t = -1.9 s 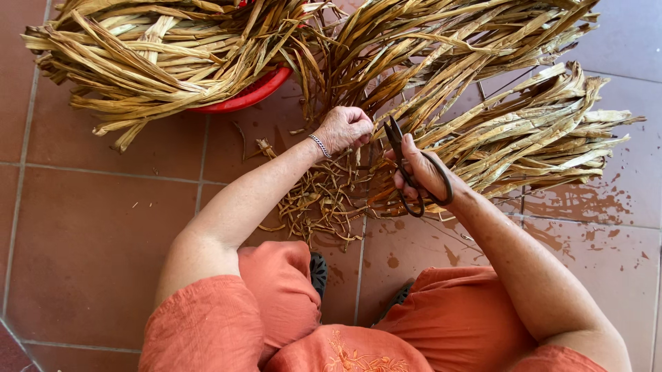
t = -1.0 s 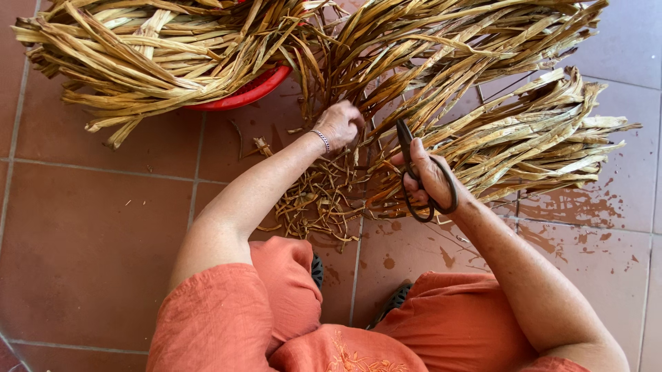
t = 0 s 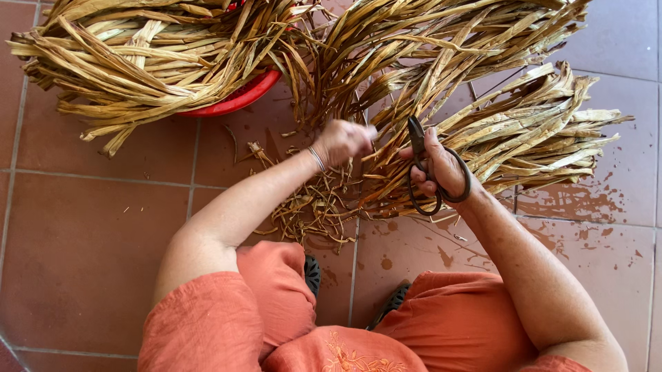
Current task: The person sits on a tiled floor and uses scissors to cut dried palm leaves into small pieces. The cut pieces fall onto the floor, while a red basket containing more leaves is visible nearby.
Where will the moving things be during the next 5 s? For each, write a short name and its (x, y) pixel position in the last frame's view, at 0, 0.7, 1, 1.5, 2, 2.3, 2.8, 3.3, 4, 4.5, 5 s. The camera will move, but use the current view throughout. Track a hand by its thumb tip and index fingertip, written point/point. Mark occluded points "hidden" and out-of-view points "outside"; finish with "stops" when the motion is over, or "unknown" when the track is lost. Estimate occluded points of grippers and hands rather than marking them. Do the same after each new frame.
black metal scissors: (427, 165) (425, 168) (403, 165) (370, 180) (358, 176) (358, 176) (373, 189) (394, 184) (383, 163) (396, 169) (380, 168)
left hand: (370, 131)/(368, 141) (353, 127)/(356, 119) (335, 129)/(336, 118) (321, 138)/(321, 140) (322, 145)/(323, 146) (326, 149)/(325, 150) (310, 145)/(316, 147) (350, 117)/(352, 115) (356, 137)/(354, 142) (340, 129)/(360, 114) (338, 128)/(340, 118)
right hand: (434, 129)/(401, 155) (428, 139)/(401, 159) (405, 139)/(381, 159) (360, 154)/(351, 177) (344, 155)/(341, 171) (343, 154)/(341, 175) (359, 165)/(353, 188) (392, 156)/(373, 177) (379, 133)/(365, 160) (395, 142)/(374, 165) (378, 143)/(361, 166)

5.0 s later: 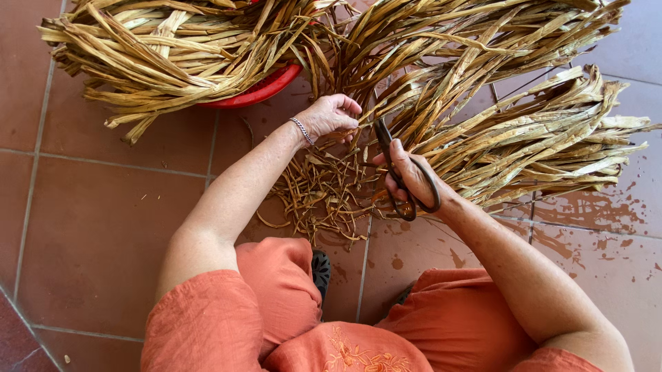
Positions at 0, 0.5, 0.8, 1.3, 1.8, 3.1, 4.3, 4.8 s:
black metal scissors: (396, 166) (387, 172) (386, 161) (384, 162) (409, 174) (612, 200) outside (460, 164)
loose pile of long dried leaves: (489, 99) (489, 99) (489, 99) (489, 99) (489, 99) (506, 111) (532, 138) (532, 138)
left hand: (355, 125)/(357, 115) (354, 126)/(351, 127) (358, 129)/(356, 132) (358, 134)/(355, 134) (328, 151)/(336, 141) (458, 145)/(472, 108) (405, 141)/(406, 146) (412, 119)/(409, 123)
right hand: (396, 142)/(377, 165) (381, 147)/(369, 170) (379, 134)/(365, 159) (376, 141)/(365, 162) (389, 176)/(396, 178) (580, 188)/(597, 186) (644, 197)/outside (466, 134)/(438, 162)

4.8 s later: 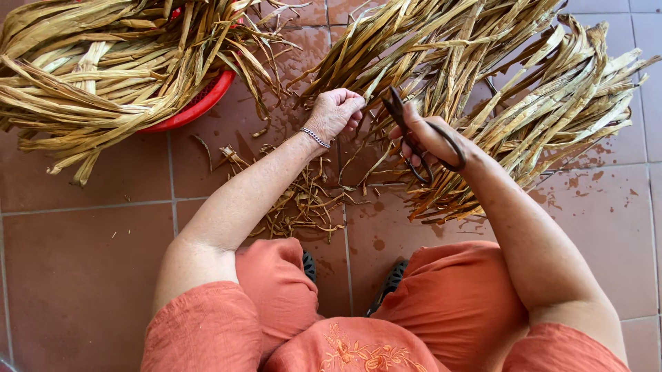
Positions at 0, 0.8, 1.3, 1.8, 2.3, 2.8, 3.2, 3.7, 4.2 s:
black metal scissors: (414, 134) (442, 144) (447, 152) (430, 150) (426, 155) (411, 156) (423, 159) (422, 161) (396, 174)
left hand: (362, 100)/(361, 104) (350, 122)/(356, 123) (385, 134)/(388, 103) (359, 151)/(368, 140) (371, 145)/(369, 140) (385, 163)/(382, 156) (362, 131)/(360, 124) (372, 133)/(361, 114) (339, 165)/(341, 165)
right hand: (409, 104)/(395, 138) (425, 116)/(425, 150) (430, 130)/(430, 159) (413, 135)/(412, 160) (409, 141)/(409, 165) (403, 134)/(399, 166) (411, 130)/(410, 163) (408, 137)/(407, 166) (373, 162)/(383, 180)

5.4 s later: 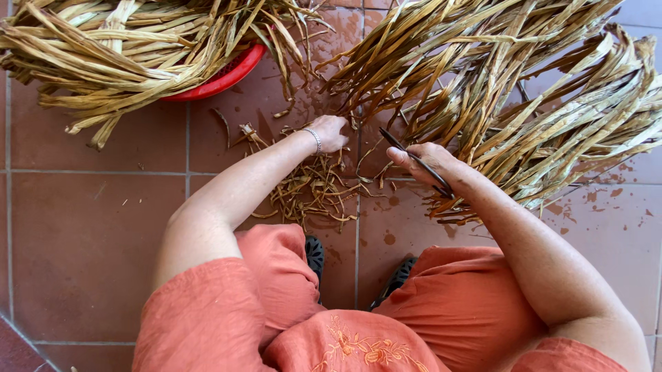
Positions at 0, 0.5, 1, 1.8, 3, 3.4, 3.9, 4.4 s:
black metal scissors: (414, 161) (425, 165) (414, 159) (407, 159) (402, 159) (426, 154) (413, 161) (391, 162)
left hand: (343, 140)/(341, 127) (376, 126)/(371, 110) (372, 122)/(370, 122) (362, 135)/(362, 133) (359, 133)/(359, 134) (359, 130)/(357, 131) (339, 137)/(349, 133) (344, 148)/(347, 152)
right hand: (390, 153)/(407, 168) (411, 147)/(408, 169) (402, 145)/(399, 169) (392, 146)/(393, 167) (383, 142)/(394, 171) (397, 143)/(422, 170) (392, 149)/(400, 169) (370, 151)/(377, 171)

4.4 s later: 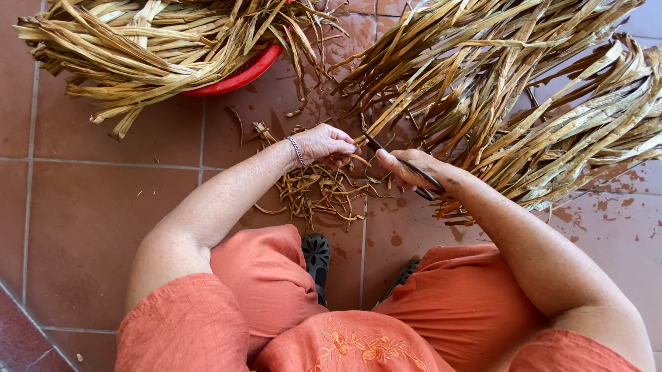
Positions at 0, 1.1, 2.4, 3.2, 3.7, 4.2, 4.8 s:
black metal scissors: (399, 163) (419, 122) (405, 142) (395, 152) (405, 168) (381, 179) (336, 189)
left hand: (353, 149)/(356, 153) (354, 116)/(359, 100) (362, 124)/(364, 124) (348, 149)/(350, 114) (354, 111)/(355, 107) (383, 75)/(380, 70) (527, 89)/(553, 65)
right hand: (379, 151)/(386, 172) (422, 89)/(399, 123) (391, 128)/(391, 148) (380, 137)/(381, 164) (380, 157)/(394, 178) (359, 178)/(378, 184) (319, 197)/(338, 183)

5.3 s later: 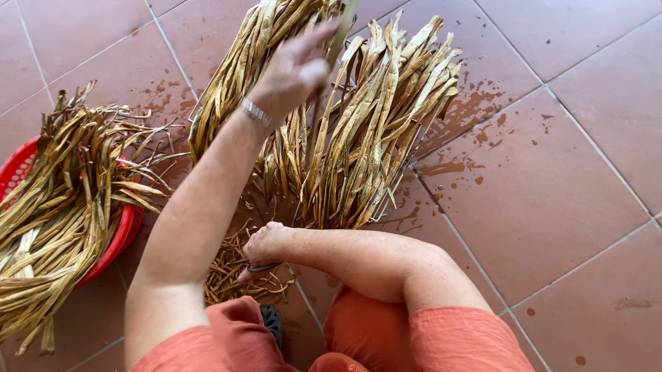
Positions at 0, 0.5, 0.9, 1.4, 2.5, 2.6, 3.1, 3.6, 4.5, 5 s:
black metal scissors: (257, 266) (300, 252) (315, 250) (298, 205) (298, 203) (302, 205) (294, 220) (284, 219) (278, 214) (275, 216)
single long pale dried leaf: (331, 60) (325, 113) stops
left hand: (319, 77)/(337, 34) (293, 167)/(291, 144) (256, 192)/(262, 189) (268, 191)/(268, 186) (273, 205)/(269, 178) (281, 199)/(273, 173) (279, 207)/(283, 211) (274, 216)/(279, 217) (276, 200)/(274, 198) (270, 211)/(270, 207)
right hand: (242, 286)/(263, 258) (291, 275)/(309, 250) (295, 262)/(308, 242) (280, 205)/(298, 212) (284, 189)/(294, 208) (288, 190)/(298, 208) (279, 216)/(297, 228) (271, 223)/(295, 229) (265, 214)/(285, 225) (256, 217)/(285, 223)

